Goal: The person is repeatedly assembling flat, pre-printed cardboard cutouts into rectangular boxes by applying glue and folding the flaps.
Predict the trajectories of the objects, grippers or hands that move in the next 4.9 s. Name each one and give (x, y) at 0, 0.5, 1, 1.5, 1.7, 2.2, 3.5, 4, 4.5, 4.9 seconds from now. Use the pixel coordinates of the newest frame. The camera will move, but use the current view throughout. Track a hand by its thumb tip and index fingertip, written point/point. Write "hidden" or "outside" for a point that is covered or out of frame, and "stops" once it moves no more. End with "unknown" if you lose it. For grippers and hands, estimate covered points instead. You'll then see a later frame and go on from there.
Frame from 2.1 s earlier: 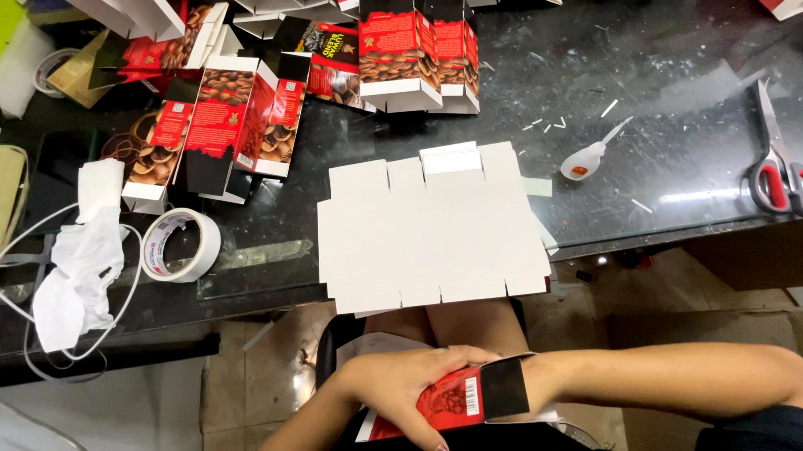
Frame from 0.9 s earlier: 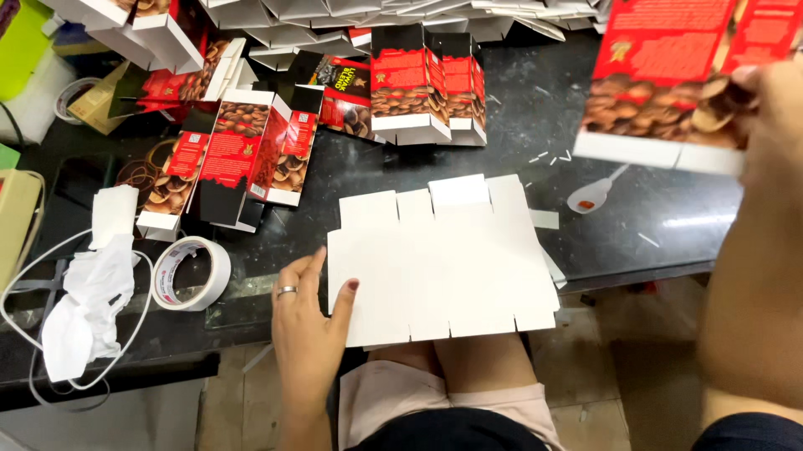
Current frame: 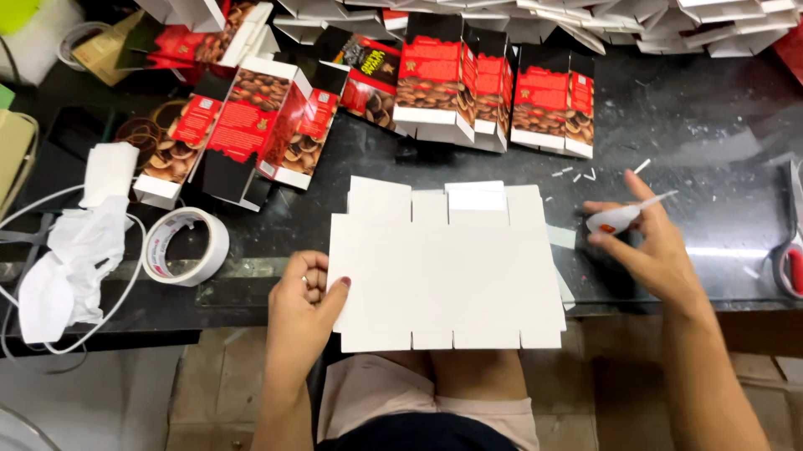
small white glue bottle: (614, 220) (490, 300) (570, 270) (579, 257) (575, 256) (573, 257) (575, 295) (628, 215) stops
red coffee box cutout: (445, 273) (458, 264) (470, 269) (471, 272) (472, 272) (472, 272) (472, 271) (473, 276) (480, 281) (464, 282)
left hand: (343, 281)/(333, 274) (420, 292)/(392, 246) (456, 297)/(455, 250) (452, 297)/(456, 247) (451, 296)/(454, 248) (453, 297)/(454, 249) (450, 294)/(455, 248) (457, 301)/(456, 256) (467, 312)/(459, 264) (468, 316)/(459, 265)
right hand: (595, 239)/(626, 171) (487, 313)/(469, 258) (558, 282)/(569, 260) (559, 258)/(568, 243) (555, 257)/(562, 242) (554, 258)/(561, 245) (555, 298)/(562, 281) (614, 220)/(628, 193) (578, 291)/(598, 253) (502, 316)/(503, 269)

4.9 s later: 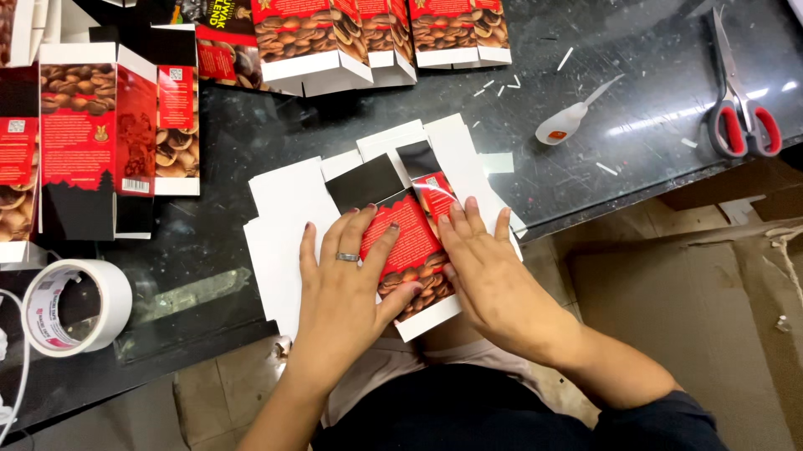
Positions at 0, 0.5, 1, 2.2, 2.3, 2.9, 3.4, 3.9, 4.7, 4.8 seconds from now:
small white glue bottle: (562, 124) (562, 124) (562, 124) (562, 124) (562, 124) (562, 124) (562, 124) (565, 123) (506, 191) (504, 192)
red coffee box cutout: (408, 244) (410, 243) (411, 245) (372, 219) (385, 191) (424, 15) stops
red coffee box cutout: hidden hidden hidden (289, 271) (289, 271) (371, 248) (371, 231) (407, 222) stops
left hand: (418, 283)/(394, 231) (415, 286)/(392, 230) (416, 285)/(392, 228) (357, 278)/(286, 228) (359, 279)/(295, 216) (295, 298)/(251, 265) (397, 295)/(393, 234) (391, 266)/(382, 213) (398, 275)/(387, 220) (397, 275)/(388, 220)
right hand: (453, 270)/(442, 221) (442, 248)/(425, 194) (442, 249)/(425, 195) (432, 285)/(443, 179) (447, 248)/(471, 146) (422, 252)/(409, 185) (423, 288)/(381, 234) (556, 152)/(626, 75) (482, 196)/(485, 181) (481, 196)/(483, 181)

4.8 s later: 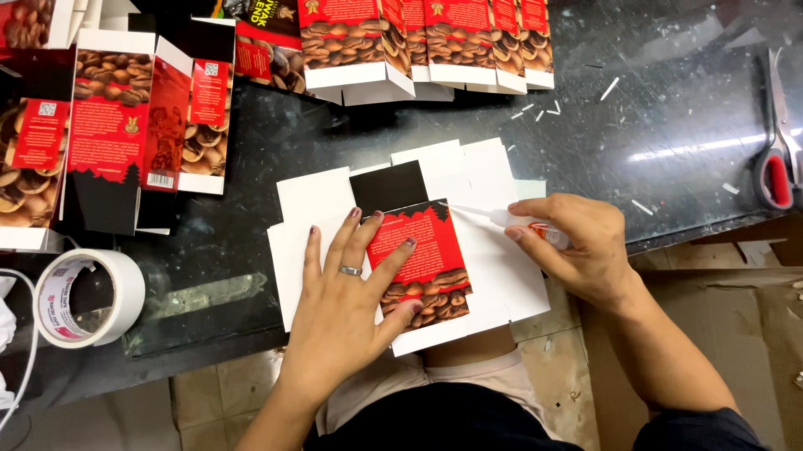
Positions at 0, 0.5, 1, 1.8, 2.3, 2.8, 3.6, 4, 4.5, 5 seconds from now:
small white glue bottle: (537, 228) (537, 231) (567, 310) (601, 169) stops
red coffee box cutout: (432, 254) (431, 254) (433, 256) (435, 257) (431, 261) (429, 264) (427, 265) (438, 260) (438, 272) outside
left hand: (417, 301)/(412, 244) (417, 302)/(410, 244) (416, 300)/(411, 243) (412, 306)/(413, 249) (424, 315)/(421, 253) (424, 314)/(420, 254) (417, 311)/(399, 238) (424, 316)/(393, 229) (396, 329)/(355, 257) (297, 300)/(247, 262)
right hand: (512, 229)/(516, 214) (512, 233)/(515, 218) (534, 312)/(539, 293) (621, 216)/(671, 179) (475, 315)/(483, 241) (466, 283)/(442, 223) (459, 286)/(451, 217) (436, 208)/(452, 140) (489, 317)/(483, 262) (765, 35)/outside

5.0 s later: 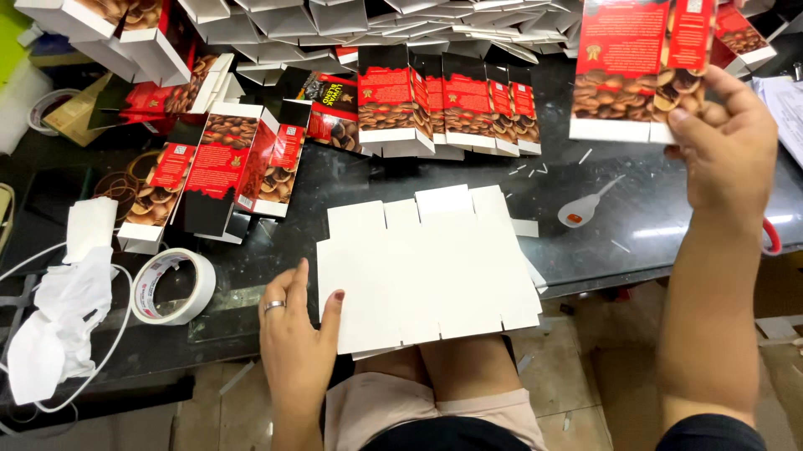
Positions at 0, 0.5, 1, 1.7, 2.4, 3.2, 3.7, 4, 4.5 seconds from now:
small white glue bottle: (580, 210) (580, 210) (507, 271) (456, 291) (532, 255) (515, 248) (516, 254) (528, 293) (550, 314)
red coffee box cutout: (642, 60) (532, 115) stops
left hand: (336, 294)/(301, 263) (322, 293)/(307, 275) (328, 301)/(310, 262) (413, 299)/(377, 223) (429, 297)/(422, 245) (418, 299)/(417, 253) stops
right hand: (669, 116)/(699, 68) (653, 90)/(637, 82) (491, 289)/(483, 241) (451, 306)/(435, 265) (511, 257)/(509, 239) (496, 247)/(495, 237) (499, 252)/(494, 242) (510, 294)/(502, 283) (529, 321)/(528, 301)

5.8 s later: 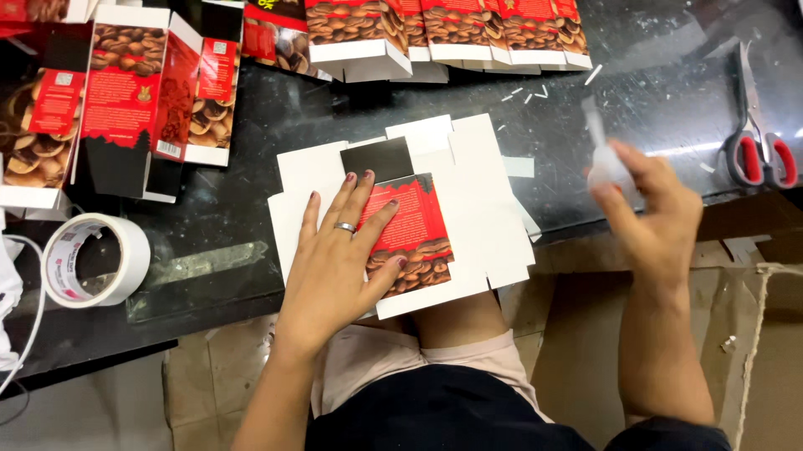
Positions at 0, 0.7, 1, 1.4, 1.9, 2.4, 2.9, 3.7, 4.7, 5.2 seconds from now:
small white glue bottle: (610, 173) (615, 146) stops
red coffee box cutout: (417, 220) (433, 223) (429, 223) (422, 230) (421, 231) (424, 231) (423, 236) (422, 234) outside (581, 10)
left hand: (399, 258)/(395, 205) (416, 275)/(409, 211) (416, 275)/(409, 211) (415, 276)/(406, 215) (412, 278)/(404, 212) (413, 270)/(388, 189) (404, 263)/(383, 195) (409, 263)/(375, 195) (314, 253)/(267, 209) (293, 254)/(271, 231)
right hand: (596, 182)/(615, 145) (508, 245)/(524, 190) (489, 259)/(488, 195) (459, 230)/(444, 177) (453, 237)/(443, 183) (450, 248)/(438, 188) (432, 227)/(424, 174) (425, 183)/(419, 140) outside outside

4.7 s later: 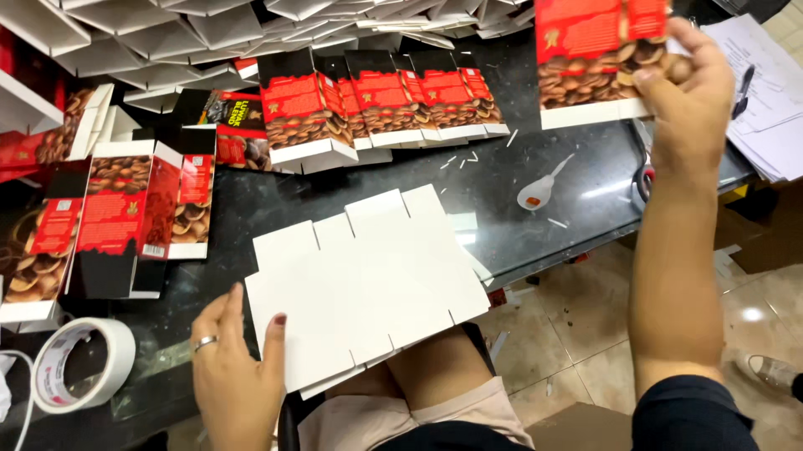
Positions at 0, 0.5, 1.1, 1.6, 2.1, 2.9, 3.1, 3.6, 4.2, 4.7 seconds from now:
small white glue bottle: (537, 192) (537, 192) (537, 192) (537, 192) (530, 197) (462, 238) (456, 239) (453, 241) (458, 258) (487, 321)
red coffee box cutout: (605, 44) (485, 95) stops
red coffee box cutout: (366, 288) (366, 290) (364, 283) (373, 275) (385, 278) stops
left hand: (278, 321)/(235, 287) (266, 326)/(245, 308) (247, 335)/(242, 308) (340, 307)/(348, 270) (385, 333)/(364, 269) (366, 324)/(358, 271) stops
right hand: (643, 76)/(665, 28) (536, 72)/(543, 53) (368, 359)/(331, 316) (387, 349)/(368, 322) (518, 211)/(559, 156) (443, 239)/(442, 230) (439, 237)/(438, 229) (434, 239)/(433, 231) (439, 254)/(437, 248) (468, 323)/(459, 314)

